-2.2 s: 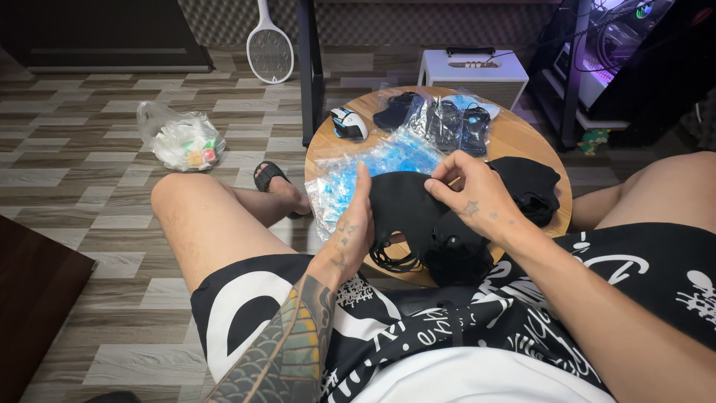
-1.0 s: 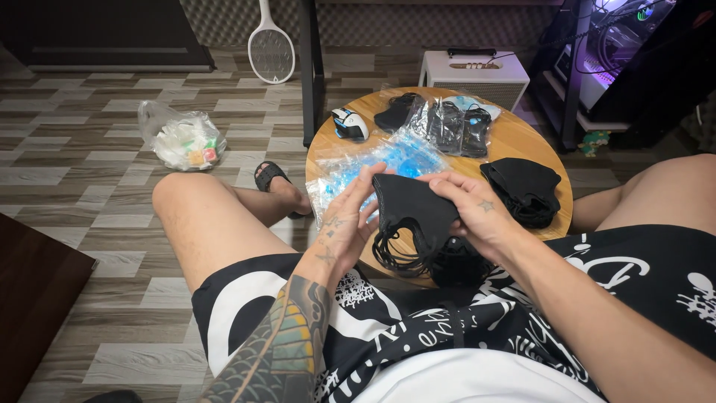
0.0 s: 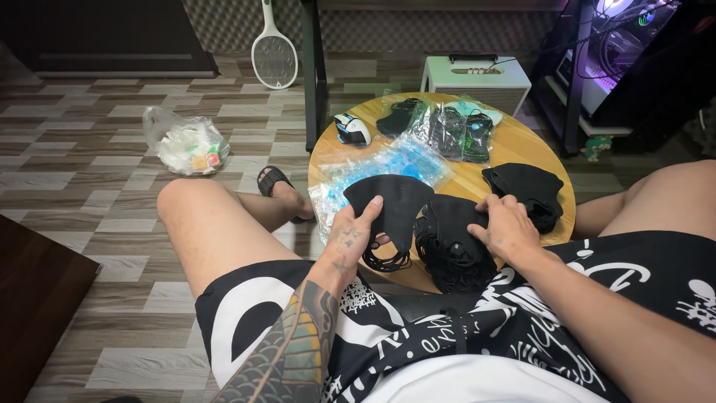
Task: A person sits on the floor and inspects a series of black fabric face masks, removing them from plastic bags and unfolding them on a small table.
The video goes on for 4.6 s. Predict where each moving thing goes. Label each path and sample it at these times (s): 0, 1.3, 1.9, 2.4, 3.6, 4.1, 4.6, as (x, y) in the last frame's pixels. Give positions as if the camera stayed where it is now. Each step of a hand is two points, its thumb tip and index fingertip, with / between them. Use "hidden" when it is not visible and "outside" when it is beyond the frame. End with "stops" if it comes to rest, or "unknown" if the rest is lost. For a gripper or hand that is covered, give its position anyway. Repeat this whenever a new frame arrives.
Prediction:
stack of black face masks: (390, 207) (384, 203) (401, 211) (403, 210) (414, 210) (392, 199) (391, 201)
black face mask: (453, 222) (478, 189) (414, 205) (414, 206) hidden hidden hidden
left hand: (381, 196)/(381, 206) (374, 191)/(375, 202) (403, 200)/(402, 208) (397, 186)/(405, 203) (395, 186)/(405, 199) (385, 192)/(387, 203) (383, 192)/(384, 201)
right hand: (474, 230)/(481, 212) (483, 189)/(503, 172) (418, 204)/(422, 167) (418, 202)/(422, 173) (433, 178)/(422, 171) (461, 191)/(466, 179) (477, 223)/(486, 201)

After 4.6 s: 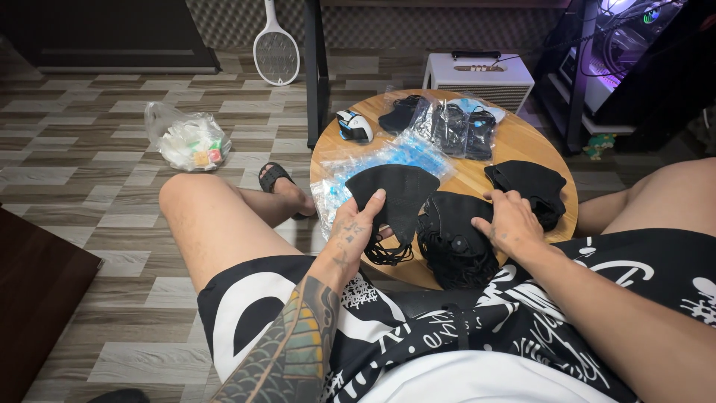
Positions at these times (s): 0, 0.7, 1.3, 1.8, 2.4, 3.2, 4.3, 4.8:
stack of black face masks: (393, 198) (377, 198) (404, 210) (415, 212) (420, 211) (416, 207) (389, 195) (389, 196)
black face mask: (458, 218) (463, 208) (420, 204) (421, 207) hidden hidden hidden hidden
left hand: (385, 189)/(386, 198) (366, 187)/(369, 196) (406, 196)/(408, 207) (392, 169)/(406, 195) (392, 169)/(407, 180) (372, 175)/(396, 185) (385, 189)/(385, 201) (387, 189)/(387, 200)
right hand: (479, 221)/(488, 199) (489, 194)/(490, 188) (441, 188)/(441, 180) (441, 191)/(438, 181) (433, 177)/(425, 178) (432, 175)/(421, 173) (478, 224)/(492, 201) (479, 225)/(490, 203)

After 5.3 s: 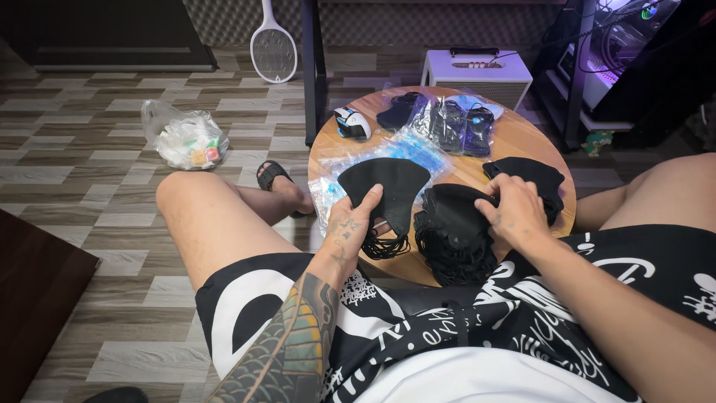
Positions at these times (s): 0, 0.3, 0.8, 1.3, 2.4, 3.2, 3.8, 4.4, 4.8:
stack of black face masks: (386, 191) (375, 190) (398, 201) (402, 202) (410, 208) (400, 203) (392, 200) (385, 201) (400, 206)
black face mask: (459, 207) (463, 185) (411, 196) (411, 197) hidden hidden hidden hidden hidden
black face mask: hidden hidden hidden hidden hidden hidden (460, 215) (462, 184) (409, 200)
left hand: (382, 184)/(382, 197) (370, 181)/(371, 193) (406, 189)/(404, 213) (401, 187)/(406, 211) (371, 168)/(381, 159) (392, 195)/(388, 200) (386, 191)/(381, 194) (379, 191)/(374, 195) (404, 200)/(402, 202)
right hand: (481, 206)/(490, 197) (490, 165)/(492, 158) (432, 181)/(437, 171) (434, 181)/(438, 171) (429, 182)/(416, 173) (448, 176)/(448, 172) (480, 225)/(495, 203) (495, 165)/(495, 162) (435, 185)/(440, 180)

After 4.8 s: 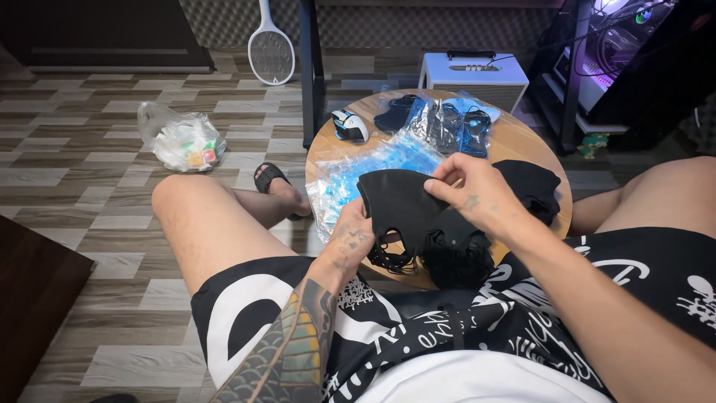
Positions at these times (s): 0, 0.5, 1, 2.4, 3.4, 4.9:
stack of black face masks: (396, 207) (405, 206) (409, 209) (439, 198) (461, 204) (451, 196)
clear plastic bag: hidden hidden hidden hidden (368, 194) (387, 195)
left hand: (400, 201)/(398, 204) (384, 157)/(398, 183) (400, 186)/(407, 203) (409, 186)/(398, 187) (346, 214)/(336, 214) (379, 167)/(376, 149)
right hand: (431, 187)/(437, 181) (437, 190)/(440, 182) (423, 180)/(419, 173) (443, 194)/(450, 194) (467, 197)/(478, 203) (460, 195)/(459, 198)

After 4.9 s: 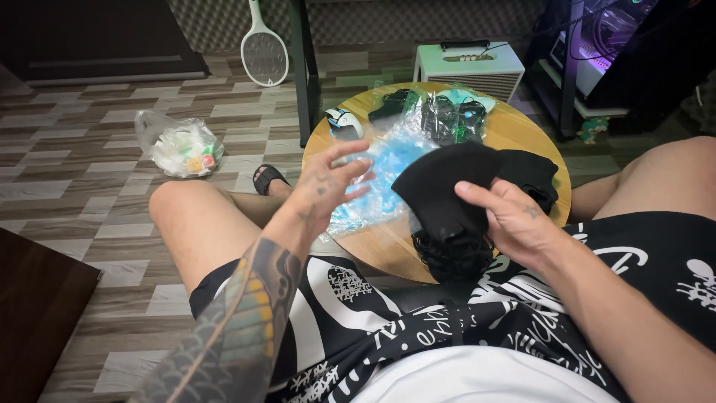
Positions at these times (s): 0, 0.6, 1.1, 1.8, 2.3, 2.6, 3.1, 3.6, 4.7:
stack of black face masks: (445, 188) (469, 188) (495, 162) (486, 132) (472, 168) (450, 194) (445, 185) (440, 190) (416, 149)
clear plastic bag: (380, 190) (403, 167) (400, 166) (408, 179) (421, 197) (431, 203) (441, 179) (448, 184) (413, 140)
left hand: (370, 162)/(367, 143) (406, 173)/(411, 130) (402, 172)/(407, 140) (428, 177)/(450, 120) (433, 170)/(458, 118) (452, 132)/(450, 50) (421, 161)/(424, 159) (433, 169)/(428, 175) (392, 136)/(386, 140)
right hand: (454, 186)/(454, 189) (496, 185)/(511, 192) (508, 172)/(504, 161) (500, 141)/(491, 131) (482, 149)/(465, 156) (472, 162)/(468, 183) (473, 164)/(451, 164) (472, 165)/(453, 166) (526, 161)/(485, 158)

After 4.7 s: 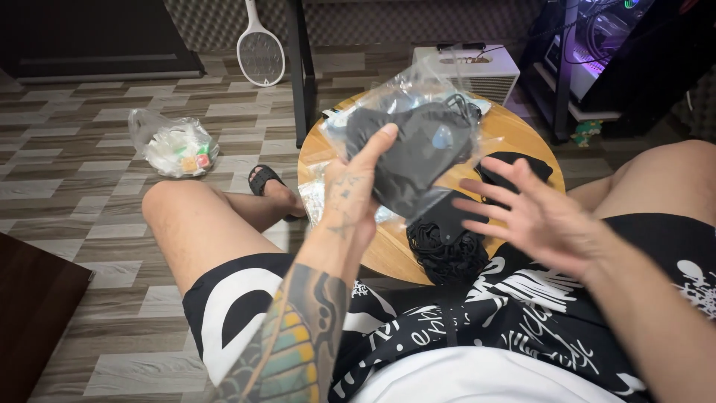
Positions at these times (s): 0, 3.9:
stack of black face masks: (412, 149) (444, 115)
clear plastic bag: (408, 140) (442, 111)
left hand: (388, 135)/(382, 139) (371, 205)/(375, 203)
right hand: (520, 160)/(480, 158) (572, 132)/(571, 141)

